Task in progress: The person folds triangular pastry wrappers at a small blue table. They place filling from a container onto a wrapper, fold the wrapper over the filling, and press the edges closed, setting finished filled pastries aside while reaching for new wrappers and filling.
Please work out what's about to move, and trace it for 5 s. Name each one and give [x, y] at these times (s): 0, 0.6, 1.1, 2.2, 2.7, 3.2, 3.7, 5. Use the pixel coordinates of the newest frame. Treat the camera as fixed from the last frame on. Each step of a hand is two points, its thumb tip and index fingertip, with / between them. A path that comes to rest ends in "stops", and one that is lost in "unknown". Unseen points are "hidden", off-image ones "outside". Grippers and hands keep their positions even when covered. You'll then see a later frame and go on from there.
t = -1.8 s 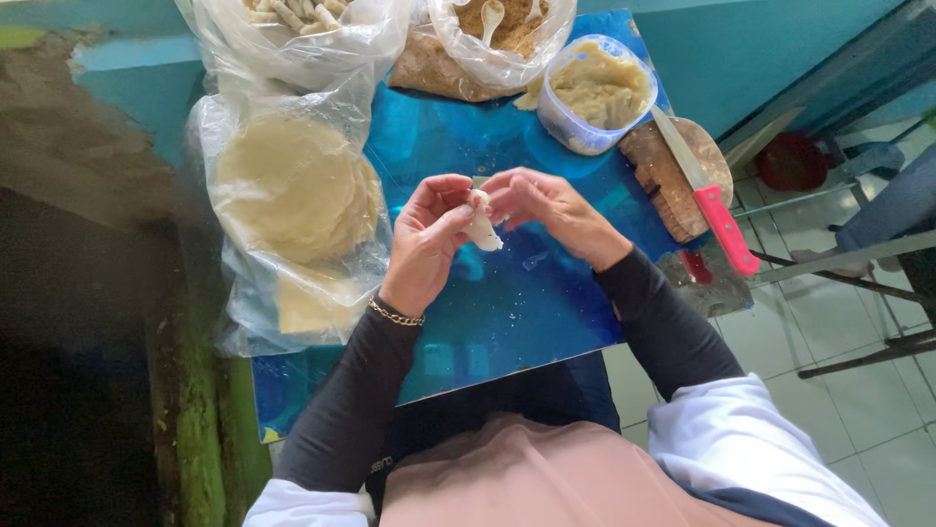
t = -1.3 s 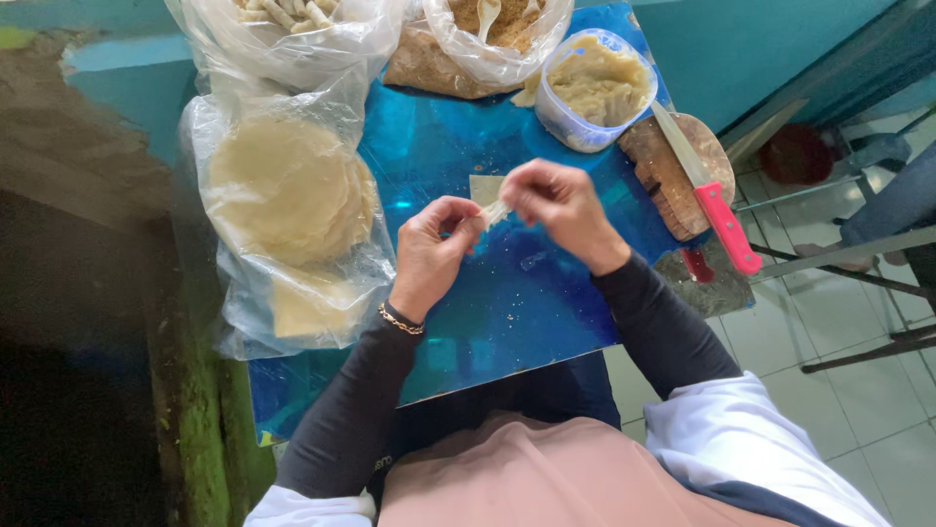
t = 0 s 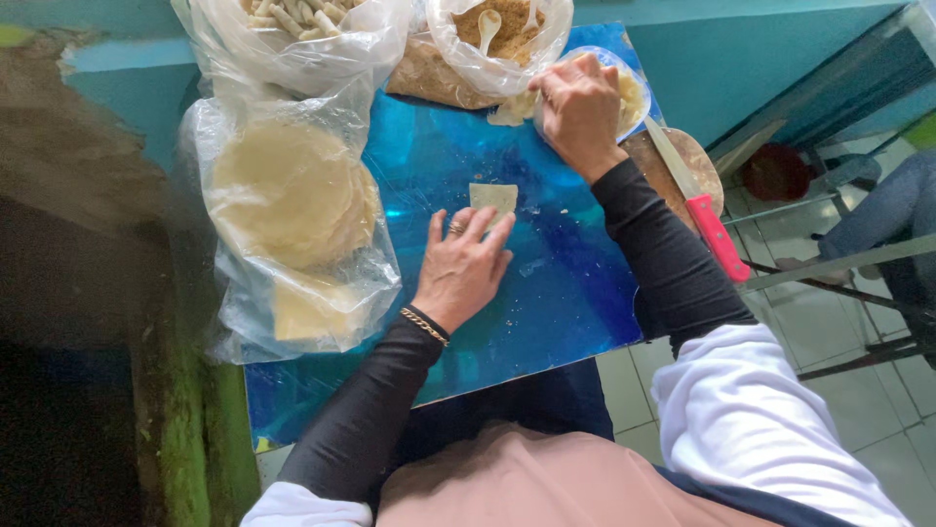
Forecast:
small triangular pastry wrapper: [494, 201] [493, 225] [495, 232] stops
left hand: [503, 256]/[506, 220] [485, 264]/[490, 253] [473, 260]/[481, 253] [469, 264]/[474, 259] [468, 266]/[473, 258] [468, 268]/[475, 261] [469, 267]/[475, 258] [467, 263]/[467, 261]
right hand: [542, 93]/[532, 89] [589, 169]/[602, 146] [593, 157]/[600, 125] [515, 215]/[483, 206] [529, 223]/[498, 201] [521, 229]/[487, 210] [526, 222]/[486, 223] [512, 42]/[505, 40]

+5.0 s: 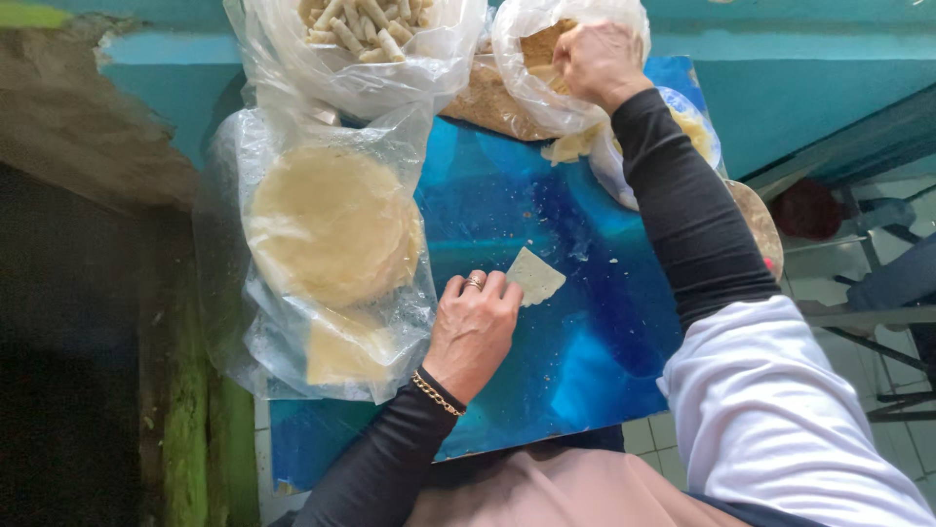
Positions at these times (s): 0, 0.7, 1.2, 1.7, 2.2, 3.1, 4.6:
small triangular pastry wrapper: [534, 277] [536, 281] [533, 276] [531, 277] [532, 278] [524, 275] [517, 264]
small white plastic spoon: hidden [564, 184] [548, 265] [563, 243] [571, 56] [577, 84] [577, 84]
left hand: [505, 306]/[506, 304] [507, 279]/[516, 266] [504, 298]/[534, 271] [501, 303]/[519, 278] [502, 303]/[517, 282] [507, 285]/[497, 275] [512, 271]/[508, 271]
right hand: [568, 64]/[561, 61] [600, 178]/[592, 180] [572, 256]/[568, 251] [597, 232]/[590, 226] [578, 39]/[593, 44] [541, 278]/[551, 263] [523, 286]/[529, 279]

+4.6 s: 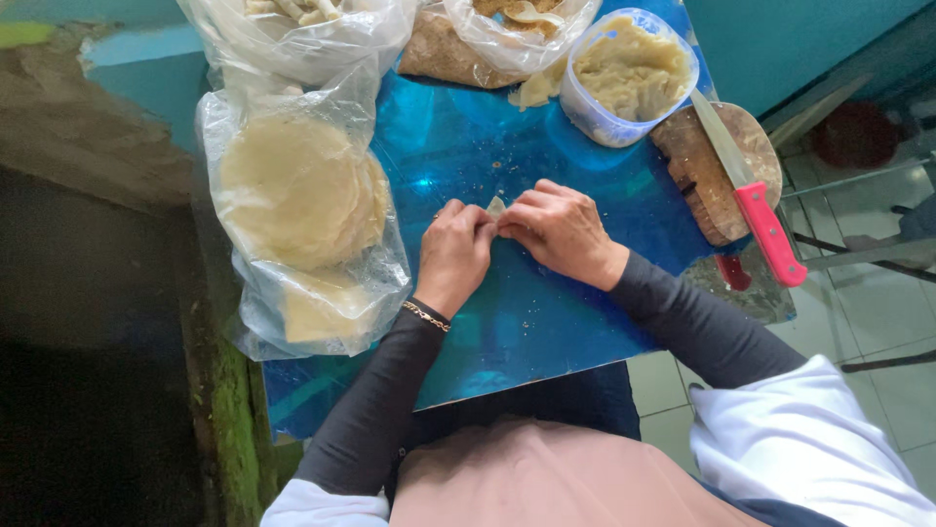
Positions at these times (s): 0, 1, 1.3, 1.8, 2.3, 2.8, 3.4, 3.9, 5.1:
small triangular pastry wrapper: [494, 215] [503, 209] [499, 203] [490, 159] hidden hidden hidden hidden hidden
large clear plastic bag: [301, 224] [301, 224] [301, 224] [301, 224] [301, 224] [301, 224] [319, 177] [238, 219] [253, 218]
left hand: [491, 223]/[488, 223] [486, 219]/[495, 212] [490, 216]/[490, 210] [464, 205]/[471, 180] [337, 336]/[299, 301] [217, 295]/[214, 291] [209, 269]/[223, 266] [59, 302]/[101, 299] [265, 253]/[279, 244]
right hand: [501, 237]/[507, 228] [503, 224]/[510, 211] [509, 215]/[507, 209] [498, 167]/[489, 135] unknown

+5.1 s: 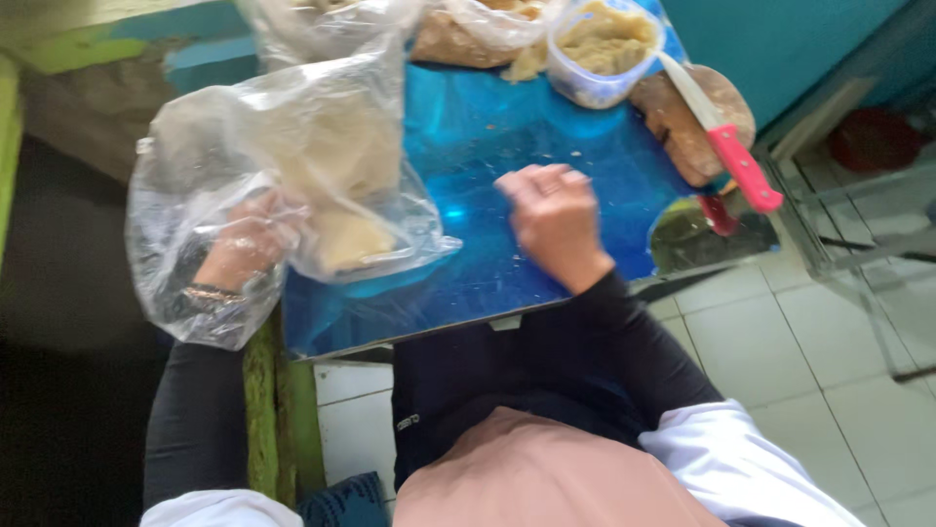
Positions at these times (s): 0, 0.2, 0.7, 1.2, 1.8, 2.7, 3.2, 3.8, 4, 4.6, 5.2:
large clear plastic bag: [285, 190] [286, 191] [270, 200] [260, 204] [260, 204] [331, 203] [334, 192] [334, 183] [329, 191] [299, 190] [311, 189]
stack of round pastry sheets: [322, 142] [322, 142] [322, 142] [322, 142] [322, 142] [322, 142] [310, 134] [305, 109] stops
stack of triangular pastry wrappers: [348, 239] [351, 239] [341, 237] [205, 356] [525, 134] [502, 134] [502, 134] [502, 134] [502, 134] [483, 100] [448, 100]
left hand: [294, 219]/[305, 213] [308, 224]/[314, 220] [297, 239]/[304, 220] [168, 349]/[170, 351] [516, 133]/[483, 89] [296, 175]/[259, 184] [400, 217]/[377, 177] [374, 259]/[356, 215] [349, 290]/[344, 250] [387, 239]/[395, 223] [474, 120]/[480, 113]
right hand: [523, 205]/[506, 184] [596, 176]/[589, 162] [578, 189]/[577, 177] [583, 184]/[580, 166] [577, 152]/[575, 125] [432, 207]/[422, 190] [422, 65]/[406, 31] [501, 154]/[507, 108] [503, 170]/[509, 113] [480, 136]/[490, 89] [505, 138]/[515, 129]

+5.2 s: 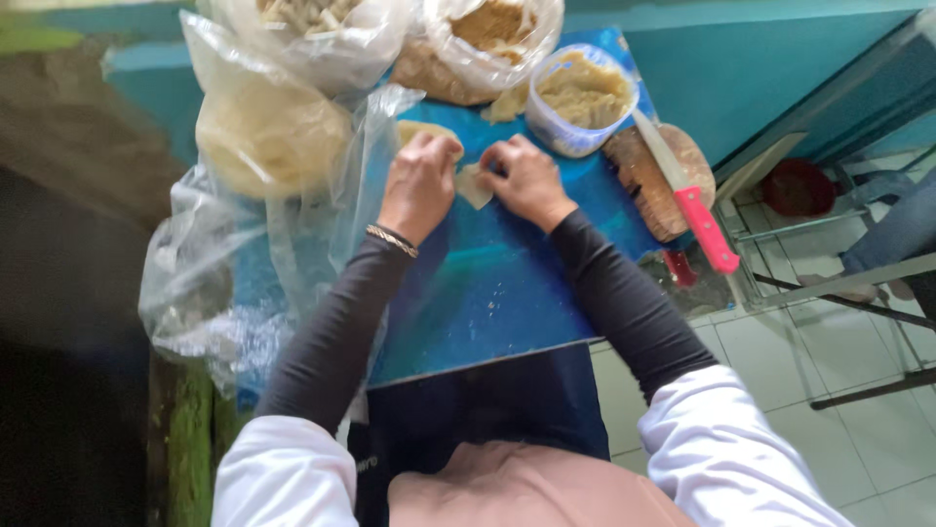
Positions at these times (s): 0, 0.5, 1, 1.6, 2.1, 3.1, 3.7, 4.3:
small triangular pastry wrapper: [474, 186] [508, 243] [519, 272] [521, 270] [522, 262] [500, 258] [498, 258] [506, 283]
left hand: [451, 158]/[458, 152] [499, 238]/[508, 206] [512, 266]/[523, 213] [513, 260]/[529, 212] [513, 256]/[523, 252] [498, 266]/[506, 243] [496, 252]/[494, 217] [492, 280]/[529, 190]
right hand: [479, 175]/[490, 166] [529, 238]/[526, 214] [540, 273]/[538, 258] [532, 264]/[526, 250] [543, 231]/[533, 223] [512, 260]/[524, 242] [536, 261]/[540, 243] [506, 272]/[505, 250]

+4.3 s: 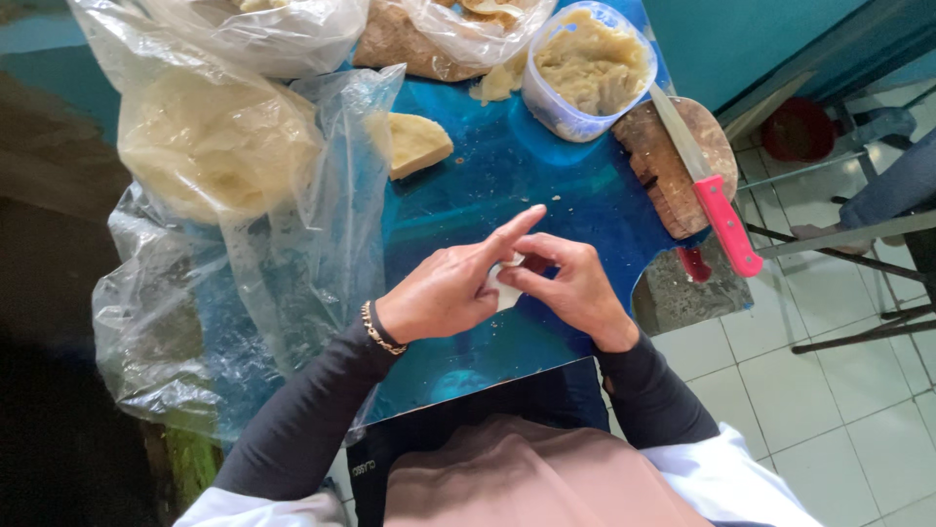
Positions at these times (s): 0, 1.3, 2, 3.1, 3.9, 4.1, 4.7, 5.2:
small triangular pastry wrapper: [506, 285] [511, 261] stops
left hand: [493, 293]/[534, 197] [485, 267]/[489, 258] [492, 253]/[492, 247] [487, 261]/[485, 255] stops
right hand: [507, 276]/[503, 248] [553, 254]/[550, 239] [578, 129]/[586, 103] [577, 157]/[572, 145] [549, 227]/[506, 215] [554, 224]/[507, 217] [584, 126]/[585, 107] outside

